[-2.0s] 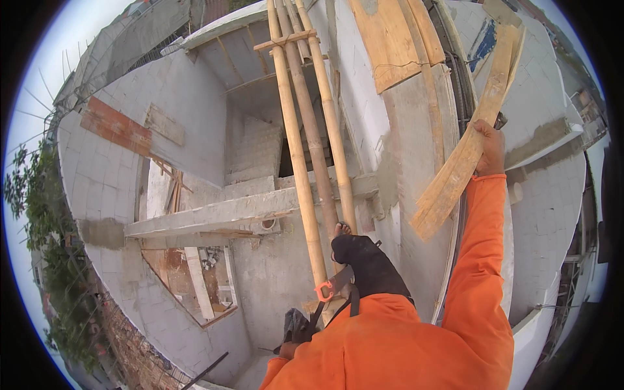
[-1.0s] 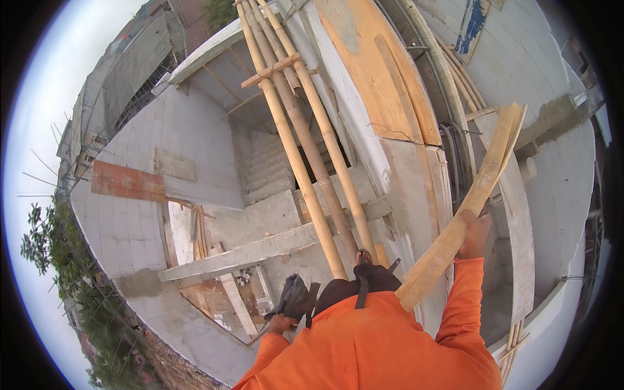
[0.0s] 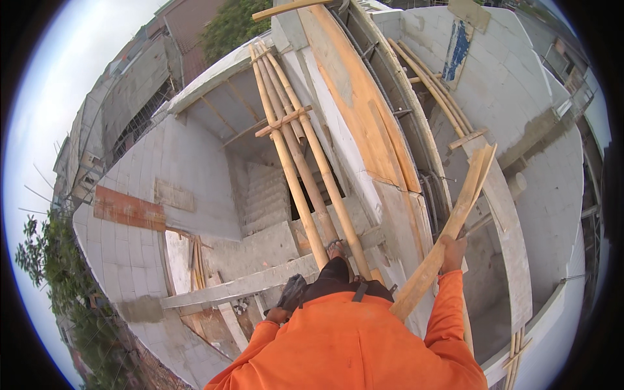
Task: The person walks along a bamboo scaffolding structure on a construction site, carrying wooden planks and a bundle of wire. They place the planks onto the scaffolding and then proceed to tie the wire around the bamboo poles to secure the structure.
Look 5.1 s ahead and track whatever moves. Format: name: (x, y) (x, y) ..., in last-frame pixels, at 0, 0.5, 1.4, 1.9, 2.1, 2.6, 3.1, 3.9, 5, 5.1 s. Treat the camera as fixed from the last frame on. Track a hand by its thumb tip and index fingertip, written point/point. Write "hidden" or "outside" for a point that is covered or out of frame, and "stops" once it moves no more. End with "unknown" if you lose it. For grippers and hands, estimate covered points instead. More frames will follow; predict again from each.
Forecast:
bundle of split bamboo slats: (450, 232) (455, 235) (455, 229) (466, 242) (469, 242) (474, 253) (480, 257) (419, 124) outside outside
crumpled black plastic bag: (293, 292) (282, 288) (286, 261) (279, 244) (277, 236) (270, 217) (264, 171) (279, 147) (264, 151) (262, 152)
metal pincers: (464, 242) (464, 244) (459, 252) hidden hidden hidden hidden hidden outside outside
left hand: (287, 318)/(290, 317) (280, 309)/(278, 308) (283, 283)/(283, 282) (283, 263)/(279, 267) (280, 256)/(277, 250) (269, 236)/(267, 236) (265, 190)/(262, 191) (272, 161)/(273, 160) (261, 160)/(259, 163) (260, 161)/(258, 164)
right hand: (444, 237)/(451, 225) (445, 251)/(452, 238) (441, 257)/(452, 243) (453, 260)/(462, 248) (455, 261)/(465, 251) (459, 273)/(468, 264) (462, 265)/(471, 262) (418, 108)/(452, 119) outside outside

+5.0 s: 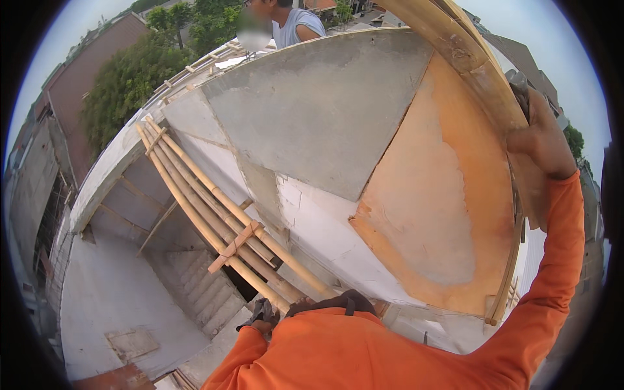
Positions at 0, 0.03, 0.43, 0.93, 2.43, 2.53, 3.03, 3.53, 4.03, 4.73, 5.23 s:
bundle of split bamboo slats: (490, 88) (488, 89) (514, 262) hidden hidden hidden (330, 101) (243, 60) (205, 77) (195, 129) (213, 171)
crumpled black plastic bag: (262, 313) (261, 316) (255, 312) (242, 298) (212, 231) (212, 229) (202, 235) (186, 247) (182, 248) (164, 203) (168, 186)
metal pincers: (519, 90) (515, 88) hidden hidden hidden hidden hidden hidden (216, 96) (208, 131) (226, 173)
left hand: (270, 328)/(266, 329) (270, 329)/(265, 330) (269, 332)/(263, 332) (251, 314)/(246, 316) (216, 252)/(215, 251) (217, 250)/(216, 251) (210, 254)/(208, 256) (197, 262)/(194, 265) (187, 261)/(185, 266) (167, 218)/(165, 221) (167, 201)/(165, 203)
right hand: (511, 138)/(494, 92) (510, 137)/(493, 90) (490, 190)/(488, 150) (468, 261)/(477, 238) (404, 197)/(440, 183) (394, 180)/(433, 168) (307, 114)/(342, 109) (229, 97)/(247, 82) (205, 115)/(210, 105) (202, 142)/(203, 137) (217, 183)/(224, 178)

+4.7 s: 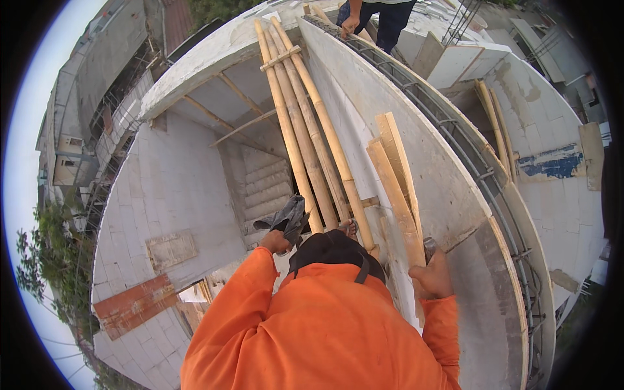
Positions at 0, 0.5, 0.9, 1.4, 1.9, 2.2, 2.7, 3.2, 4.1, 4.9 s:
bundle of split bamboo slats: (405, 205) (386, 249) (371, 254) (362, 253) (358, 250) (359, 253) (357, 255) (357, 253) (357, 260) (358, 263)
crumpled black plastic bag: (287, 217) (299, 192) (314, 181) (324, 173) (318, 165) (307, 162) (302, 165) (309, 165) (313, 169) (327, 178)
looped bundle of tie wire: hidden hidden hidden hidden hidden hidden hidden (331, 172) (343, 158) (337, 160)
metal pincers: (429, 248) (404, 276) (385, 283) (379, 279) (374, 276) (375, 277) (373, 280) (373, 278) (373, 283) (376, 289)
left hand: (288, 250)/(281, 245) (293, 225)/(288, 216) (306, 214)/(304, 208) (317, 203)/(315, 199) (319, 190)/(311, 189) (311, 178)/(301, 181) (315, 174)/(308, 179) (308, 172)/(306, 178) (303, 179)/(302, 186) (322, 198)/(317, 201)
right hand: (413, 268)/(416, 246) (390, 292)/(398, 277) (371, 294)/(375, 283) (367, 289)/(370, 281) (360, 287)/(374, 274) (359, 288)/(373, 276) (359, 290)/(362, 281) (359, 289)/(362, 281) (363, 294)/(365, 283) (364, 300)/(371, 288)

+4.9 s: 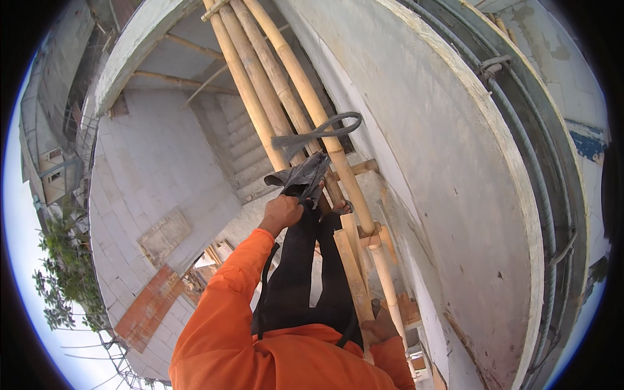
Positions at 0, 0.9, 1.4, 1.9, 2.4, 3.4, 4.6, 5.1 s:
bundle of split bamboo slats: (355, 275) (360, 281) (366, 281) (377, 293) (374, 287) (303, 178) (314, 139) (313, 138)
crumpled black plastic bag: (302, 176) (321, 165) stops
metal pincers: (375, 308) (380, 309) hidden hidden hidden (333, 202) (368, 280) (364, 265)
left hand: (299, 207)/(293, 208) (330, 188)/(328, 184) (285, 149)/(283, 140) (298, 142)/(297, 137) (282, 148)/(279, 139) (313, 194)/(325, 190) (308, 142)/(306, 131) (280, 182)/(271, 169)
right hand: (361, 326)/(370, 304) (367, 327)/(366, 309) (372, 324)/(374, 308) (380, 332)/(382, 317) (380, 326)/(381, 311) (325, 209)/(334, 200) (362, 275)/(365, 275) (358, 266)/(364, 265)

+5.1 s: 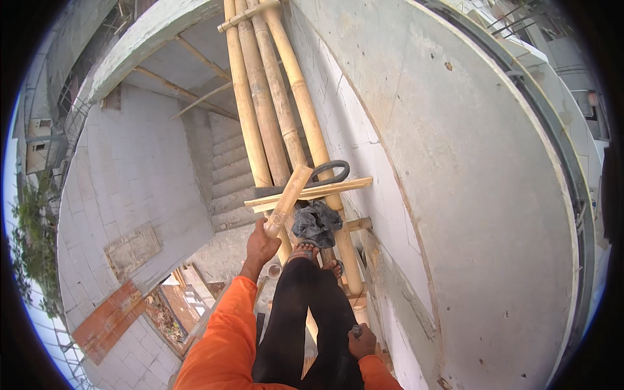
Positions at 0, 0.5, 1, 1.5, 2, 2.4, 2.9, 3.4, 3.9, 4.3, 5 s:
single bamboo slat: (287, 202) (277, 237) (323, 276) hidden hidden (548, 349) hidden hidden hidden hidden hidden
metal pincers: (356, 332) (394, 338) outside hidden hidden hidden hidden hidden hidden hidden hidden
left hand: (275, 239)/(266, 223) (257, 285)/(256, 259) (291, 328)/(286, 307) unknown
right hand: (350, 333)/(355, 332) (385, 341)/(385, 334) outside unknown

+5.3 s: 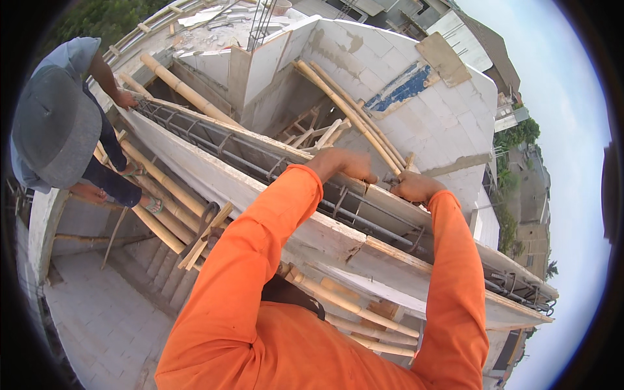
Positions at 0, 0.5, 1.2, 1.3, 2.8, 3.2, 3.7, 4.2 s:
single bamboo slat: (409, 163) (404, 166) hidden hidden hidden hidden (445, 185) (411, 182)
metal pincers: (391, 180) (393, 180) (401, 172) (400, 171) (397, 165) (388, 172) (389, 172) (448, 160)
left hand: (372, 179)/(362, 176) (357, 227)/(355, 214) (297, 261)/(295, 259) (287, 264)/(286, 262) (234, 281)/(233, 282) (237, 259)/(235, 257) (354, 153)/(347, 147) (382, 184)/(359, 166)
right hand: (392, 193)/(400, 194) (393, 192)/(398, 186) (399, 187)/(398, 188) (398, 186)/(397, 188) (393, 180)/(396, 178) (387, 190)/(392, 184) (389, 187)/(392, 184) (449, 179)/(448, 171)

